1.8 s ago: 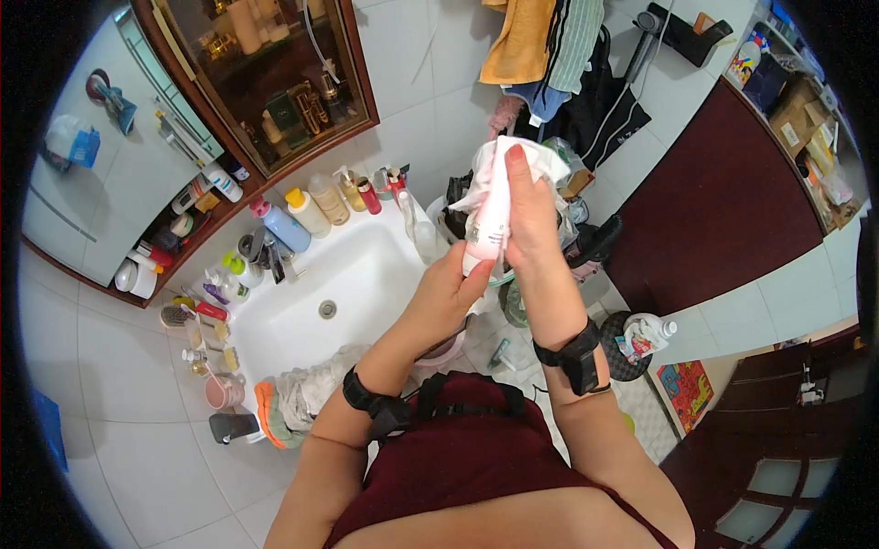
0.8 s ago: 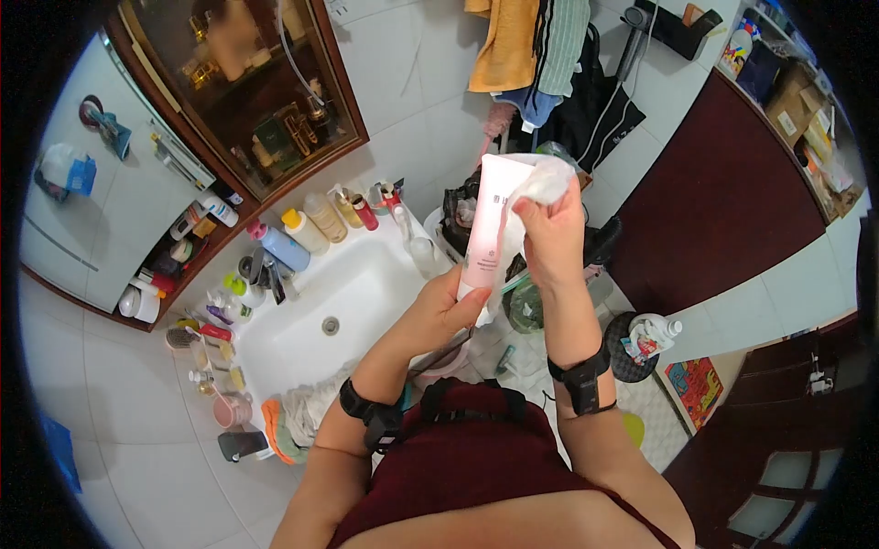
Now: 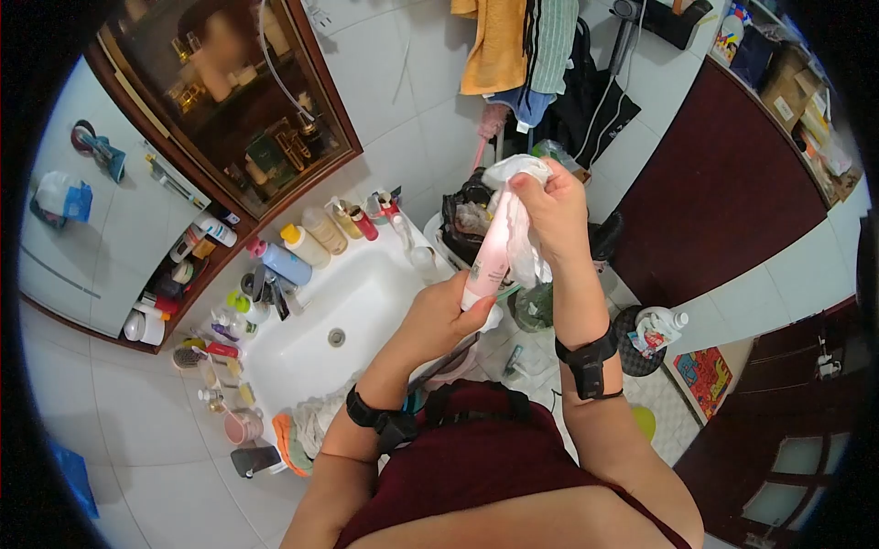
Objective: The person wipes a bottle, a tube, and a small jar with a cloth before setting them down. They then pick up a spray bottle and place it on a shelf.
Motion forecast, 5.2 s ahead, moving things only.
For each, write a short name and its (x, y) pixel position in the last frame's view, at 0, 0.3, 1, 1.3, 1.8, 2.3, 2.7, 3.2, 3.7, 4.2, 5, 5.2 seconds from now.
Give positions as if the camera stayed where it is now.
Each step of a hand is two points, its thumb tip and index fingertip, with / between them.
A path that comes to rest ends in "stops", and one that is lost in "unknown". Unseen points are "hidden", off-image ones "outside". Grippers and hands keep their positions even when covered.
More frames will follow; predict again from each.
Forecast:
pink cosmetic tube: (494, 247) (490, 237) (494, 234) (483, 248) (487, 255) (488, 268) (493, 246) (472, 221) (489, 214) (458, 221) (440, 238) (442, 250)
white wiping cloth: (522, 213) (541, 193) (541, 232) (500, 220) (511, 212) (509, 242) (551, 221) (481, 252) (465, 234) (479, 285) (457, 270) (472, 294)
left hand: (492, 300)/(475, 292) (467, 291)/(473, 295) (483, 299)/(482, 292) (487, 299)/(481, 283) (497, 300)/(471, 285) (493, 313)/(494, 301) (481, 314)/(490, 313) (477, 288)/(480, 286) (478, 282)/(478, 278) (417, 237)/(413, 217) (433, 182)/(428, 197) (425, 179)/(431, 199)
right hand: (513, 174)/(512, 168) (553, 183)/(530, 165) (520, 178)/(510, 153) (504, 187)/(495, 171) (509, 189)/(503, 177) (517, 223)/(491, 209) (596, 188)/(532, 160) (459, 264)/(454, 236) (492, 220)/(474, 217) (464, 281)/(456, 249) (449, 289)/(446, 261) (462, 286)/(441, 265)

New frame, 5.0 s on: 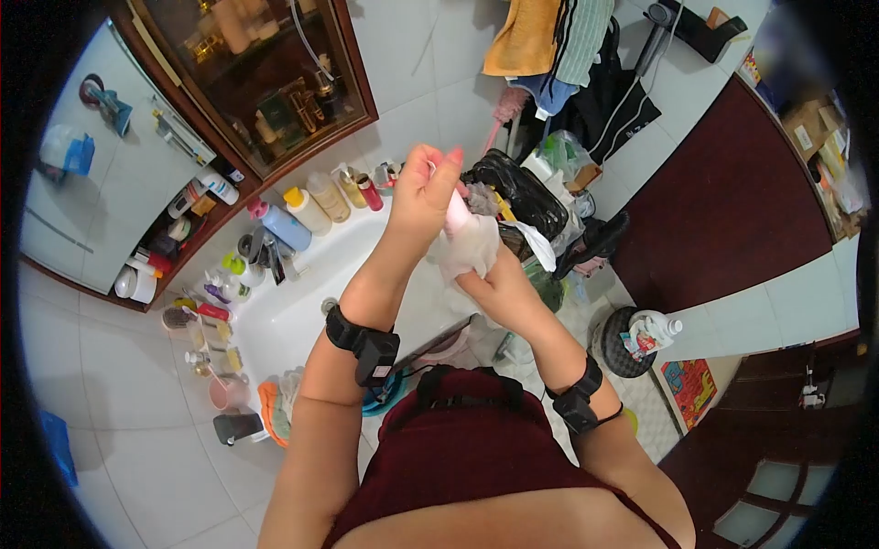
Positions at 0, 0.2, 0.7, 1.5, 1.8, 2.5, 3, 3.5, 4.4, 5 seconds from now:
pink cosmetic tube: (456, 211) (458, 223) (454, 225) (455, 193) (454, 195) (460, 210) (444, 206) (434, 220) (447, 262) (446, 273)
white wiping cloth: (470, 247) (483, 272) (461, 269) (480, 265) (480, 250) (469, 315) (494, 245) (482, 271) (489, 316) (521, 255)
left hand: (456, 152)/(449, 168) (452, 147)/(454, 169) (434, 148)/(446, 165) (445, 139)/(464, 142) (446, 147)/(456, 152) (439, 157)/(452, 162) (427, 153)/(438, 161) (409, 163)/(423, 170) (421, 190)/(459, 196) (397, 244)/(413, 255)
right hand: (460, 265)/(458, 236) (474, 263)/(454, 239) (467, 230)/(436, 218) (486, 236)/(463, 223) (464, 251)/(459, 229) (467, 277)/(443, 284) (485, 247)/(478, 228) (481, 257)/(459, 249) (484, 258)/(443, 249) (514, 257)/(506, 244)

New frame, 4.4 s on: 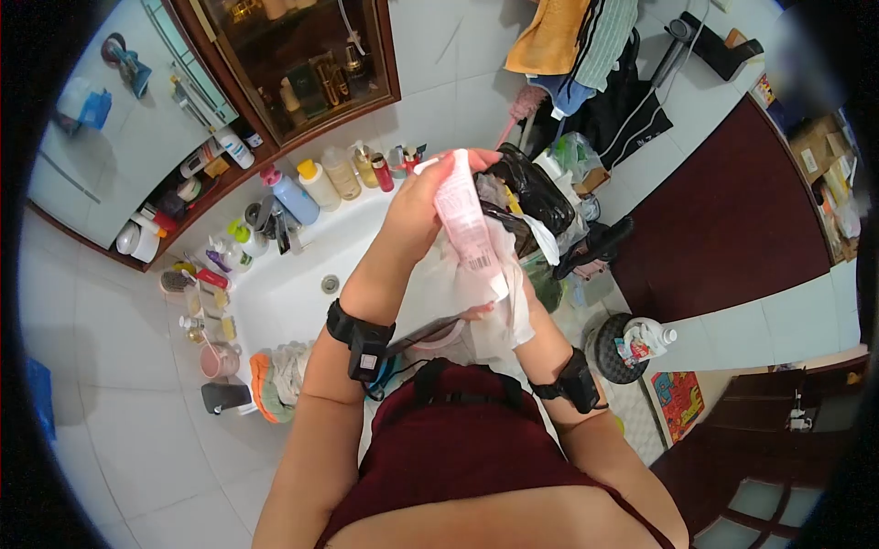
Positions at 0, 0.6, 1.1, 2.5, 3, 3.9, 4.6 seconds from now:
pink cosmetic tube: (467, 228) (461, 242) (453, 301) (461, 369) (468, 285) (459, 203) (457, 192)
white wiping cloth: (500, 288) (536, 231) (538, 262) (623, 358) (562, 238) (560, 200) (536, 195)
left hand: (449, 156)/(484, 167) (415, 211)/(430, 224) (432, 219)/(450, 249) (444, 234)/(471, 287) (419, 211)/(455, 239) (416, 219)/(438, 207) (452, 214)/(420, 185)
right hand: (500, 231)/(460, 220) (530, 231)/(522, 220) (543, 281)/(519, 223) (640, 399)/(621, 303) (584, 217)/(543, 181) (539, 212)/(554, 162) (499, 206)/(533, 154)

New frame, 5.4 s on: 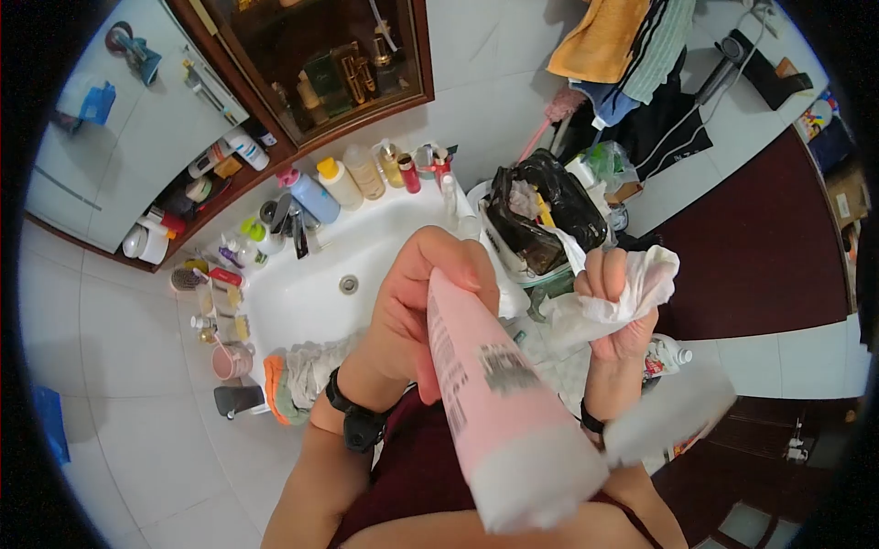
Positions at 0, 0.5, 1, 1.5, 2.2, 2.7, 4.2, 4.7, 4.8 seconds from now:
pink cosmetic tube: (494, 398) (501, 429) (494, 296) (453, 263) (410, 259) (402, 253) (429, 176) stops
white wiping cloth: (621, 295) (624, 300) (572, 265) (512, 265) (472, 274) (446, 240) (423, 298) (378, 266) (350, 275)
left hand: (401, 417)/(463, 281) (412, 447)/(474, 318) (461, 311)/(460, 255) (425, 280)/(415, 249) (391, 259)/(379, 245) (385, 252)/(377, 246) (420, 172)/(424, 155) (357, 245)/(380, 249) (340, 266)/(364, 265)
right hand: (672, 274)/(617, 301) (701, 291)/(609, 294) (591, 240)/(505, 249) (501, 256)/(469, 226) (471, 249)/(464, 246) (435, 234)/(441, 225) (424, 291)/(425, 285) (382, 276)/(379, 270) (354, 287)/(354, 281)

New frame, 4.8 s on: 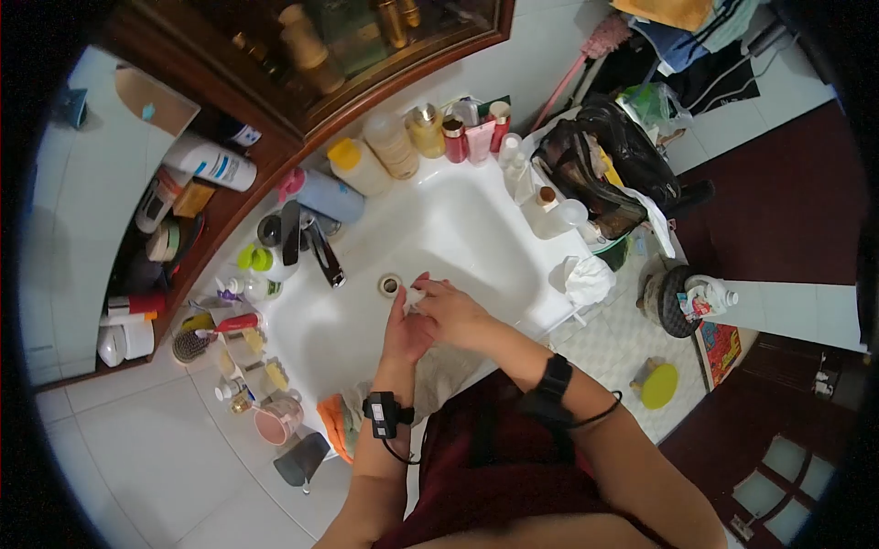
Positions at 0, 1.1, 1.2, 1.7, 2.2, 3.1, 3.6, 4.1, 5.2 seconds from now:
white wiping cloth: (415, 298) (354, 269) hidden hidden hidden (358, 285) hidden hidden (473, 275)
left hand: (398, 288)/(431, 280) (345, 266)/(353, 249) (351, 271)/(357, 256) (346, 271)/(350, 253) (344, 271)/(352, 256) (344, 272)/(352, 256) (337, 263)/(348, 260) (335, 280)/(347, 288) (413, 274)/(436, 272)
right hand: (425, 313)/(421, 303) (355, 247)/(359, 239) (352, 262)/(354, 253) (342, 268)/(349, 249) (348, 263)/(359, 244) (355, 276)/(355, 270) (295, 284)/(274, 247) (328, 292)/(327, 273) (500, 267)/(496, 265)

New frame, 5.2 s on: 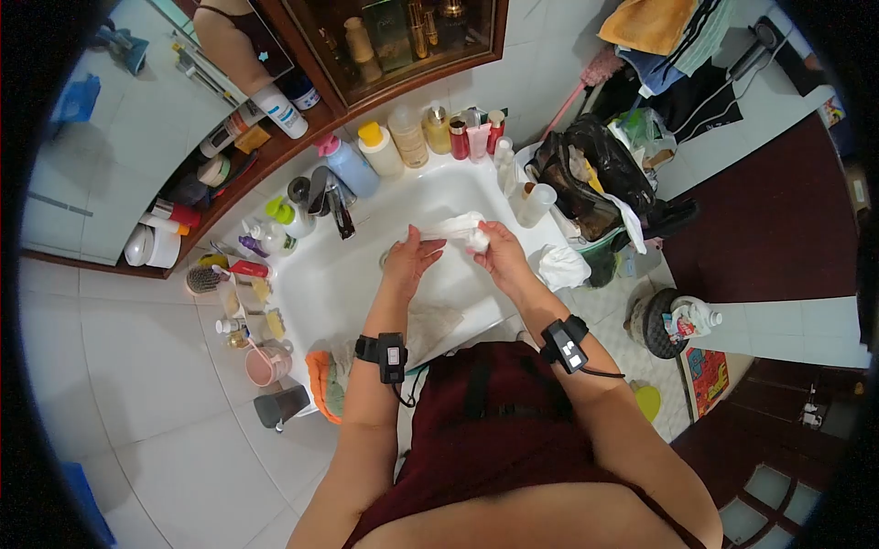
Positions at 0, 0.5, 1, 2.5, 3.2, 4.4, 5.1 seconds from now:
white wiping cloth: (457, 231) (452, 247) (454, 252) (517, 269) (625, 231) (725, 251) (668, 270)
white tube with silver cap: (507, 173) (507, 173) (507, 173) (506, 175) (573, 221) (664, 280) (663, 253)
left hand: (410, 223)/(429, 228) (429, 210)/(450, 221) (427, 205)/(427, 205) (508, 171)/(492, 177) (540, 233)/(551, 249) (630, 292)/(637, 308) (629, 289)/(629, 268)
right hand: (479, 225)/(477, 226) (470, 243)/(464, 222) (481, 221)/(491, 208) (538, 246)/(508, 242) (650, 210)/(604, 177) (760, 265)/(739, 224) (685, 262)/(652, 239)

